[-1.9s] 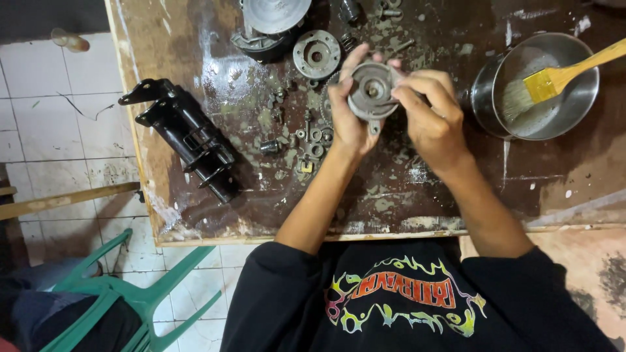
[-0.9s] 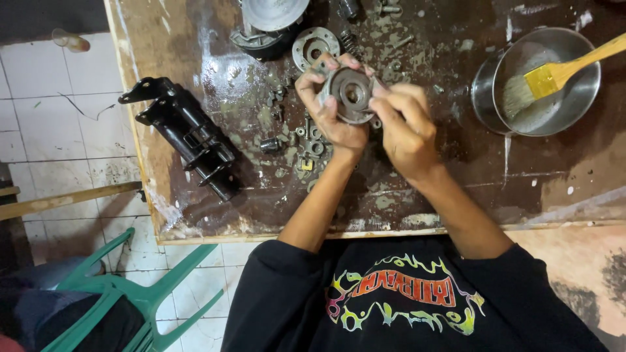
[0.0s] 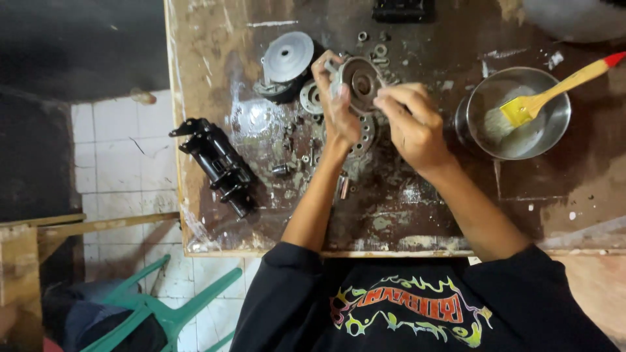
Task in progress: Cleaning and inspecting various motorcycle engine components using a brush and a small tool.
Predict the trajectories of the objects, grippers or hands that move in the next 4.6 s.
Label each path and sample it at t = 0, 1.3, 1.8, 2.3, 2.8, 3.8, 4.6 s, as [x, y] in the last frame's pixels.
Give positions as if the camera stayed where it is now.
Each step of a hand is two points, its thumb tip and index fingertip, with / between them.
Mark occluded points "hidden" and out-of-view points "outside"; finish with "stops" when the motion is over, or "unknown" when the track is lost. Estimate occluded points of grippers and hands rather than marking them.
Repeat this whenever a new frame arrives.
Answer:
round gray metal housing cover: [360, 85] [351, 89] [348, 93] [351, 92] [355, 92] [351, 94] [350, 100]
small thin scraping tool: [381, 88] [373, 87] [372, 86] [371, 88] [375, 89] [367, 103] [370, 92]
left hand: [342, 88]/[341, 61] [336, 96]/[329, 74] [340, 112]/[324, 100] [306, 95]/[334, 76] [330, 87]/[353, 73] [333, 107]/[333, 69] [321, 91]/[354, 84]
right hand: [384, 103]/[378, 97] [372, 107]/[369, 97] [373, 100]/[369, 99] [381, 103]/[371, 97] [377, 102]/[374, 99] [366, 119]/[362, 118] [378, 109]/[368, 101]

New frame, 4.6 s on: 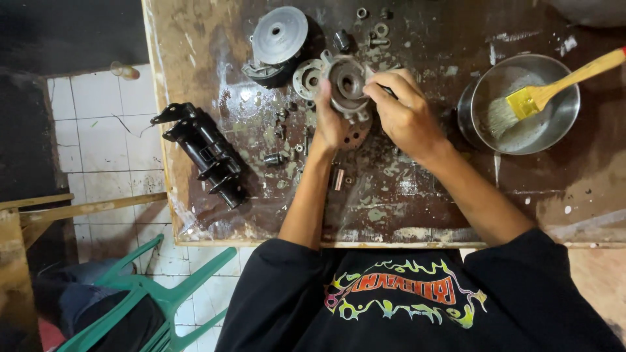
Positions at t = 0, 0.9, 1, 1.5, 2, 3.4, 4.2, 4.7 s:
round gray metal housing cover: [347, 84] [348, 79] [348, 75] [347, 71] [339, 78] [335, 85] [333, 84] [341, 69]
small thin scraping tool: [369, 76] [373, 70] [372, 65] [367, 64] [360, 84] [343, 109] [356, 86] [362, 70]
left hand: [316, 75]/[352, 66] [357, 102]/[330, 58] [350, 101]/[325, 52] [356, 93]/[332, 47] [350, 95]/[336, 58] [318, 100]/[326, 61] [316, 100]/[311, 64] [341, 94]/[319, 54]
right hand: [377, 95]/[367, 87] [381, 84]/[375, 78] [382, 86]/[372, 78] [377, 82]/[370, 74] [368, 96]/[360, 88] [358, 119]/[347, 109] [363, 99]/[356, 94] [368, 89]/[362, 77]

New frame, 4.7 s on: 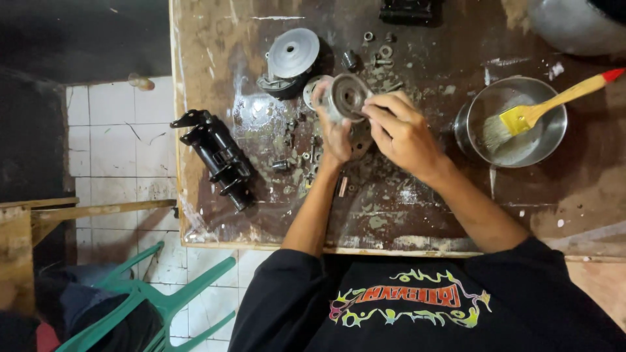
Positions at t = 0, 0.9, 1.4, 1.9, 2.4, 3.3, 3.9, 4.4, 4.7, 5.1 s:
round gray metal housing cover: [347, 98] [350, 100] [354, 87] [359, 71] [365, 98] [361, 91] [363, 90] [363, 87] [366, 86] [364, 95]
small thin scraping tool: [367, 101] [370, 102] [375, 101] [383, 84] [382, 99] [381, 82] [385, 76] [381, 82] [386, 77] [382, 83]
left hand: [346, 121]/[327, 83] [320, 105]/[344, 81] [326, 88]/[348, 63] [339, 81]/[342, 51] [346, 91]/[361, 73] [348, 105]/[340, 76] [339, 105]/[345, 77] [359, 104]/[345, 77] [335, 107]/[345, 77] [333, 87]/[371, 67]
right hand: [372, 118]/[366, 107] [372, 121]/[369, 113] [376, 114]/[372, 103] [391, 103]/[374, 90] [385, 108]/[383, 100] [380, 102]/[379, 99] [385, 94]/[379, 88] [381, 103]/[375, 99] [391, 94]/[384, 86] [387, 101]/[381, 91]

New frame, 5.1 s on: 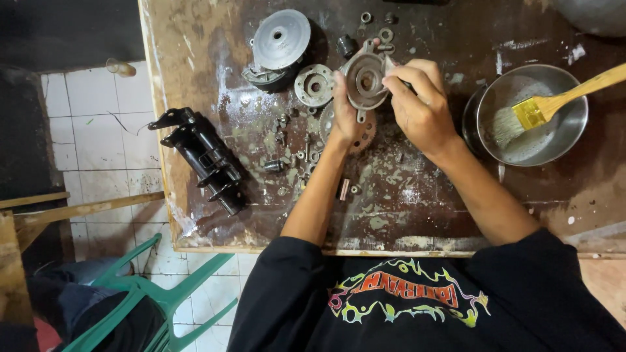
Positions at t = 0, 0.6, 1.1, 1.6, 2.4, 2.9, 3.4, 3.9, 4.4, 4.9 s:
round gray metal housing cover: [366, 81] [357, 79] [360, 77] [363, 76] [360, 79] [359, 84] [358, 82] [359, 80] [356, 85] [351, 85]
small thin scraping tool: [388, 67] [378, 77] [364, 101] [383, 75] [370, 99] [382, 78] [377, 91] [380, 80] [373, 93] [368, 98]
left hand: [332, 73]/[374, 48] [332, 79]/[358, 42] [343, 82]/[348, 42] [346, 88]/[342, 42] [337, 72]/[355, 52] [337, 82]/[355, 57] [328, 79]/[351, 62] [331, 76]/[352, 51] [330, 85]/[348, 57] [325, 90]/[335, 67]
right hand: [394, 88]/[388, 77] [377, 105]/[370, 96] [377, 103]/[372, 94] [388, 95]/[380, 82] [378, 102]/[376, 97] [377, 102]/[374, 96] [370, 113]/[368, 105] [381, 100]/[373, 91] [374, 105]/[369, 100] [370, 116]/[360, 105]

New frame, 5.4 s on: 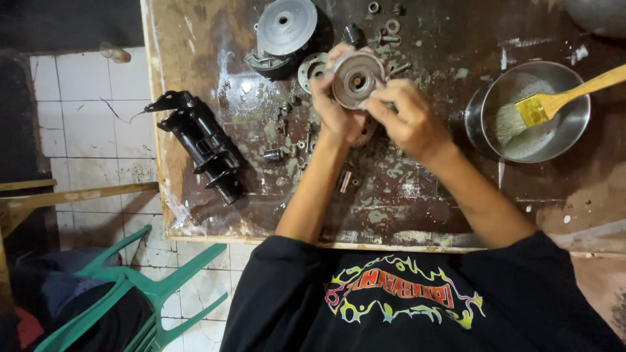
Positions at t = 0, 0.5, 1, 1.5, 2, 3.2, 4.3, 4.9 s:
round gray metal housing cover: [357, 80] [358, 76] [361, 79] [354, 82] [360, 83] [379, 91] [363, 79] [368, 81]
small thin scraping tool: [377, 89] [372, 89] [388, 80] [374, 90] [352, 112] [403, 75] [384, 89] [389, 106]
left hand: [326, 70]/[347, 51] [333, 63]/[360, 50] [333, 66]/[355, 52] [323, 68]/[345, 55] [330, 71]/[349, 51] [345, 58]/[399, 93] [325, 80]/[364, 59] [332, 73]/[382, 60]
right hand: [374, 107]/[368, 99] [373, 108]/[362, 105] [393, 104]/[379, 95] [378, 110]/[368, 103] [363, 122]/[352, 108] [398, 98]/[398, 96] [390, 97]/[386, 88] [382, 121]/[371, 105]

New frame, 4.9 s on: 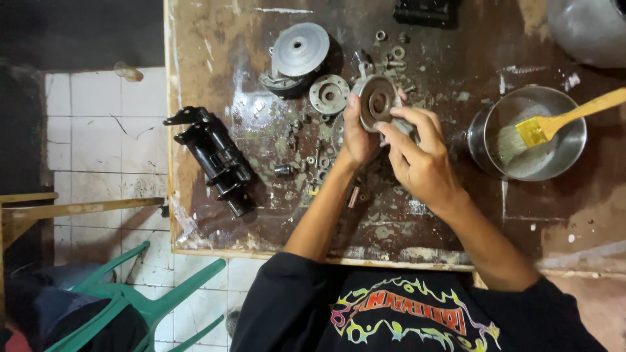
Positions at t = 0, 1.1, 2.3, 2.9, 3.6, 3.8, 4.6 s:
round gray metal housing cover: [378, 103] [384, 114] [370, 107] [371, 103] [385, 117] [382, 107] [361, 112]
small thin scraping tool: [399, 125] [408, 123] [377, 136] [376, 132] [406, 91] [402, 108] [379, 127]
left hand: [344, 94]/[391, 84] [352, 95]/[395, 96] [335, 104]/[369, 84] [342, 102]/[374, 94] [365, 90]/[405, 107] [360, 98]/[388, 86] [350, 124]/[352, 92]
right hand: [392, 139]/[383, 124] [404, 133]/[396, 127] [381, 135]/[373, 130] [385, 136]/[375, 126] [413, 112]/[407, 107] [395, 135]/[393, 125] [387, 144]/[376, 133]

